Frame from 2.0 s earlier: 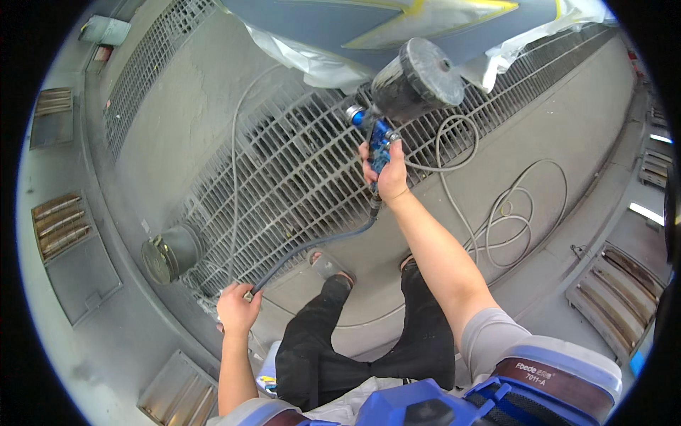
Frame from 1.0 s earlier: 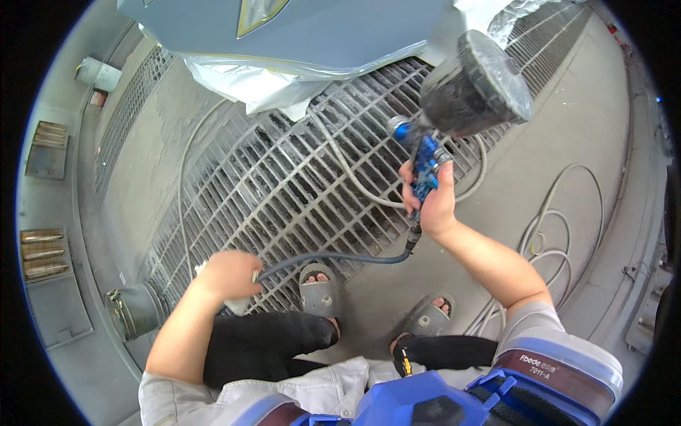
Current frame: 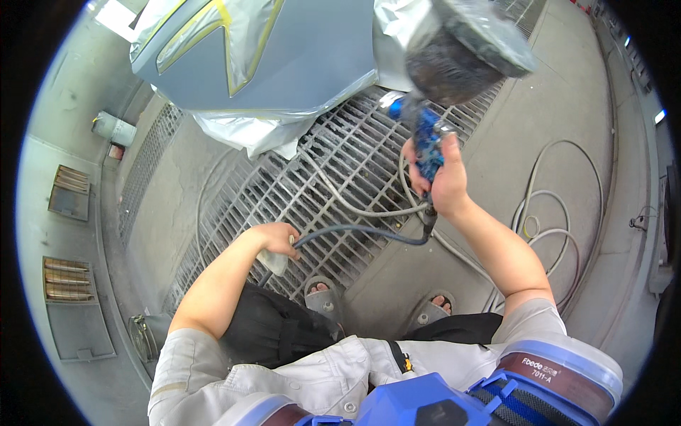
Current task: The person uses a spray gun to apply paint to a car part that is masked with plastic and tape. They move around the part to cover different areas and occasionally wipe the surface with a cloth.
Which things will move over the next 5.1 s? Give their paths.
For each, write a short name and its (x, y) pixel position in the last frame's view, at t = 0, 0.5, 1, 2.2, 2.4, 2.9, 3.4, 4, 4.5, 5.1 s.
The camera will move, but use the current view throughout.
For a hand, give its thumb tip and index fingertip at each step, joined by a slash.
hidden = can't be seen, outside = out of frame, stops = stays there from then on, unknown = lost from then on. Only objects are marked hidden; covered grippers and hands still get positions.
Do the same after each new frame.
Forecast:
blue spray gun with paint cup: (429, 112) (455, 95) (471, 101) (488, 89) (480, 95) (453, 106) (464, 100) (478, 82) (470, 80) (471, 103)
round gray paint cup lid: (490, 32) (527, 31) (503, 27) (533, 44) (524, 51) hidden hidden hidden hidden (512, 51)
long gray air hose with dark blue end: (360, 228) (372, 201) (406, 205) (418, 201) (408, 198) (405, 204) (402, 199) (414, 184) (414, 193) (382, 225)
folded beige wiping cloth: (275, 261) (293, 255) (309, 249) (314, 255) (309, 250) (307, 260) (294, 264) (303, 257) (300, 264) (286, 272)
left hand: (297, 263)/(293, 248) (313, 246)/(306, 237) (330, 235)/(331, 224) (335, 244)/(337, 233) (326, 237)/(327, 226) (323, 250)/(324, 241) (310, 258)/(308, 247) (316, 250)/(317, 239) (315, 257)/(314, 246) (304, 272)/(305, 257)
right hand: (455, 131)/(411, 147) (480, 118)/(435, 128) (493, 117)/(458, 139) (506, 107)/(475, 125) (494, 113)/(464, 129) (471, 112)/(446, 128) (483, 106)/(451, 119) (493, 80)/(465, 79) (487, 81)/(460, 84) (486, 117)/(449, 128)

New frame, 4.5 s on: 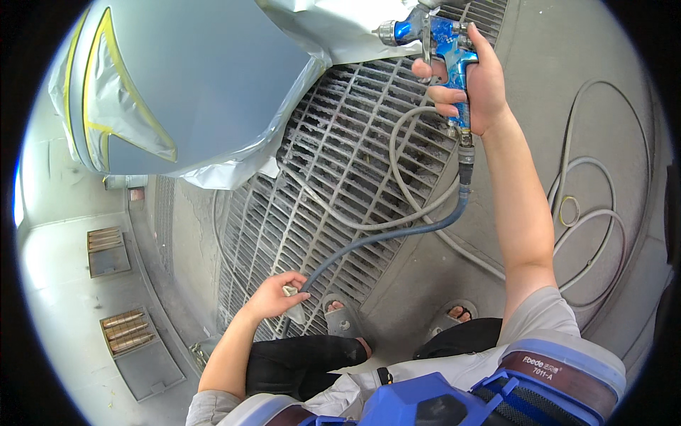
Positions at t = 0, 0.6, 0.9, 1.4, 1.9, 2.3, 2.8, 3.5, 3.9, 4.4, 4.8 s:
blue spray gun with paint cup: (441, 34) (439, 93) (420, 183) (282, 281) (305, 296) (323, 327) (332, 331) (286, 226) (275, 233) (228, 168) (205, 178)
round gray paint cup lid: hidden outside (550, 70) (245, 227) (220, 300) (314, 260) (269, 376) (261, 186) (227, 197) hidden outside
long gray air hose with dark blue end: (388, 234) (360, 270) (342, 328) (302, 348) (311, 352) (299, 351) (290, 346) (335, 336) (323, 326) (324, 351) (305, 365)
folded beige wiping cloth: (295, 308) (294, 304) (291, 291) (280, 310) (300, 315) hidden hidden (301, 274) (270, 289) (312, 315) (285, 319)
left hand: (308, 298)/(307, 285) (310, 301)/(309, 285) (315, 283)/(307, 275) (292, 287)/(253, 225) (316, 293)/(272, 222) (330, 345)/(300, 275) (346, 344)/(325, 280) (305, 236)/(258, 185) (271, 256)/(226, 208) (317, 285)/(320, 275) (280, 286)/(291, 280)
right hand: (470, 28)/(426, 46) (473, 115)/(413, 143) (455, 215)/(383, 218) (345, 286)/(309, 221) (248, 325)/(183, 274) outside/(241, 149) (291, 408)/(241, 336) (268, 250)/(259, 164) (304, 263)/(310, 215) (257, 207)/(245, 231) (227, 201)/(215, 222)

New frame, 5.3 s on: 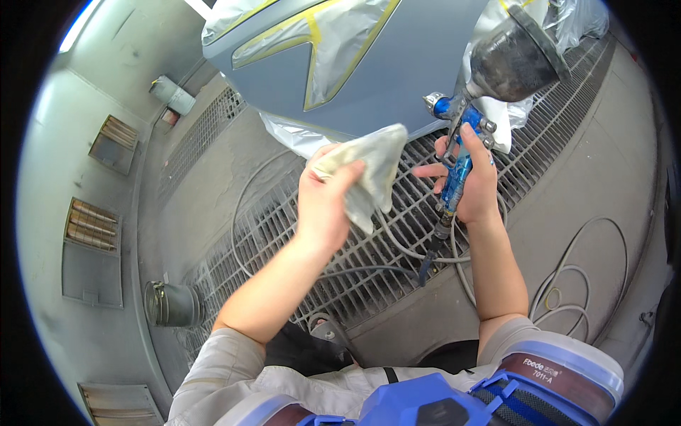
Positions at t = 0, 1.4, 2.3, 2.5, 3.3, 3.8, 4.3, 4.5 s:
blue spray gun with paint cup: (464, 108) (553, 100) (583, 144) (591, 134) (602, 139) (586, 134) (580, 126) (580, 133)
long gray air hose with dark blue end: (372, 267) (383, 323) (446, 308) (448, 305) (437, 298) (436, 297) (439, 313) (435, 297)
folded beige wiping cloth: (367, 170) (498, 202) (548, 215) (552, 207) (555, 226) (544, 224) stops
left hand: (365, 165)/(363, 153) (336, 253)/(336, 237) (324, 296)/(340, 276) (331, 291)/(347, 271) (333, 292)/(352, 268) (328, 292)/(345, 268) unknown
right hand: (467, 127)/(447, 135) (522, 154)/(516, 145) (567, 181)/(566, 167) (574, 169)/(568, 159) (578, 185)/(572, 176) (566, 180)/(563, 167) (559, 177)/(554, 165) (561, 181)/(558, 165)

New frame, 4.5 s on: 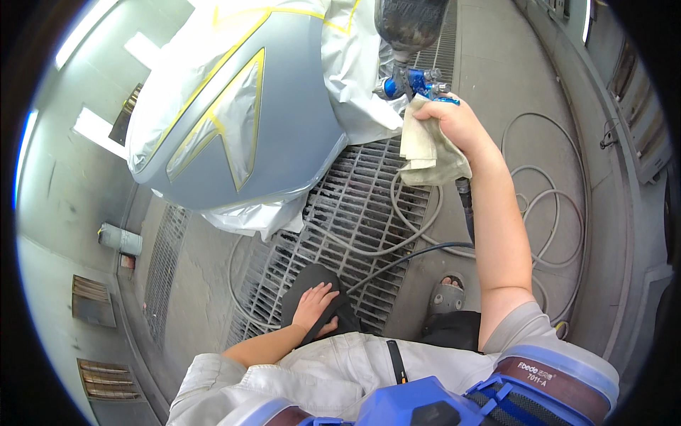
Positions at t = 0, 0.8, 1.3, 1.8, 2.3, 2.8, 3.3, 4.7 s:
blue spray gun with paint cup: (411, 75) (402, 92) (417, 134) (419, 132) (412, 130) (412, 128) (410, 129) (423, 136)
round gray paint cup lid: hidden hidden (473, 61) hidden hidden hidden hidden (448, 66)
long gray air hose with dark blue end: (408, 257) (405, 260) (417, 257) (428, 242) (426, 234) (425, 233) (425, 233) (447, 234)
folded beige wiping cloth: (431, 149) (430, 162) (424, 202) (425, 190) (420, 180) (415, 178) (416, 177) (442, 186)
left hand: (335, 320)/(336, 293) (358, 256)/(371, 247) (423, 218)/(433, 214) (428, 215)/(429, 201) (422, 206)/(420, 195) (417, 204)/(416, 195) (419, 203)/(418, 194) (431, 238)/(438, 238)
right hand: (418, 112)/(414, 105) (417, 95)/(404, 122) (446, 132)/(408, 161) (449, 133)/(413, 153) (439, 128)/(407, 147) (435, 128)/(404, 145) (432, 127)/(404, 147) (450, 132)/(423, 156)

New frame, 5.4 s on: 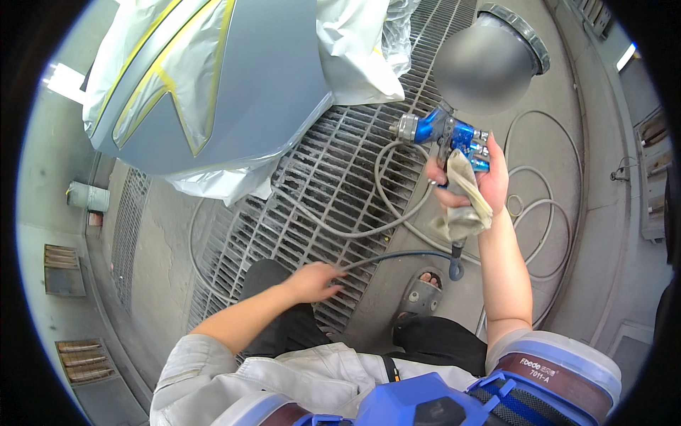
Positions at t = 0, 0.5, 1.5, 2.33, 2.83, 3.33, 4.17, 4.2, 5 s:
blue spray gun with paint cup: (451, 122) (398, 165) (359, 189) (318, 186) (325, 170) (357, 161) (354, 171) stops
round gray paint cup lid: (519, 34) (463, 34) (396, 100) (356, 73) (360, 50) (476, 22) (455, 22) (445, 22) (488, 27)
long gray air hose with dark blue end: (399, 253) (345, 273) (316, 282) (305, 285) (311, 283) (342, 292) (312, 275) (307, 272) (319, 264)
folded beige wiping cloth: (464, 202) (412, 249) (351, 257) (319, 257) (345, 246) (344, 273) (333, 275) (333, 279) (348, 280)
left hand: (338, 289)/(343, 275) (285, 290)/(288, 283) (278, 294)/(280, 289) (273, 296)/(275, 292) (275, 294)/(277, 289) (336, 266)/(342, 258) (329, 273)/(334, 244) (317, 269)/(317, 241) (305, 251)/(293, 250)
right hand: (488, 131)/(446, 151) (446, 164)/(396, 206) (374, 209)/(346, 213) (345, 200)/(309, 199) (362, 173)/(320, 195) (412, 184)/(329, 224) (412, 196)/(337, 208) (409, 199)/(335, 210) (414, 180)/(337, 206)

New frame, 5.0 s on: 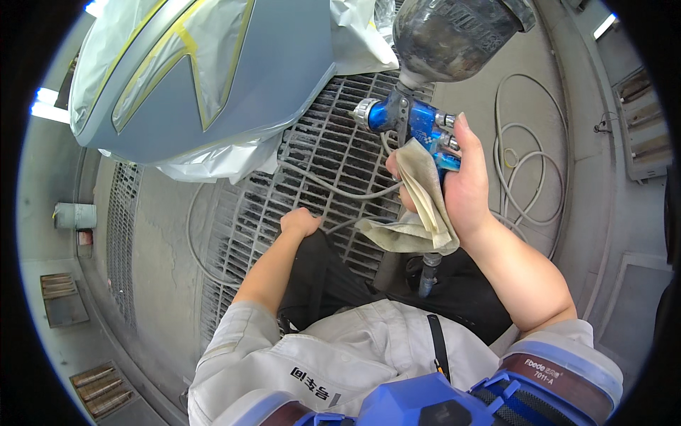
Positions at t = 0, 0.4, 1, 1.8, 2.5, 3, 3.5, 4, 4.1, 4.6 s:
blue spray gun with paint cup: (412, 110) (415, 110) (416, 106) (412, 108) (423, 109) (408, 107) (416, 110) (394, 101) (391, 98) (396, 89)
round gray paint cup lid: (520, 11) (528, 15) (519, 15) (512, 20) (507, 1) outside outside (475, 6) (474, 7) hidden
long gray air hose with dark blue end: (351, 222) (351, 222) (342, 229) (339, 227) (353, 220) (349, 222) (351, 221) (415, 279) (414, 277) (386, 222)
folded beige wiping cloth: (419, 208) (422, 208) (411, 202) (415, 199) (431, 205) (425, 199) (424, 203) (385, 178) (376, 177) (342, 169)
left hand: (320, 219)/(306, 221) (320, 219)/(309, 219) (315, 216)/(311, 215) (318, 217)/(311, 216) (320, 220)/(314, 219) (319, 219)/(309, 218) (323, 218)/(316, 216) (364, 198)/(366, 171) (354, 187)/(365, 163) (326, 193)/(327, 160)
right hand: (469, 113)/(400, 141) (474, 115)/(402, 141) (460, 113)/(396, 134) (458, 110)/(399, 131) (475, 113)/(414, 141) (455, 106)/(404, 137) (460, 111)/(403, 142) (435, 97)/(384, 123) (432, 92)/(379, 121) (434, 87)/(379, 113)

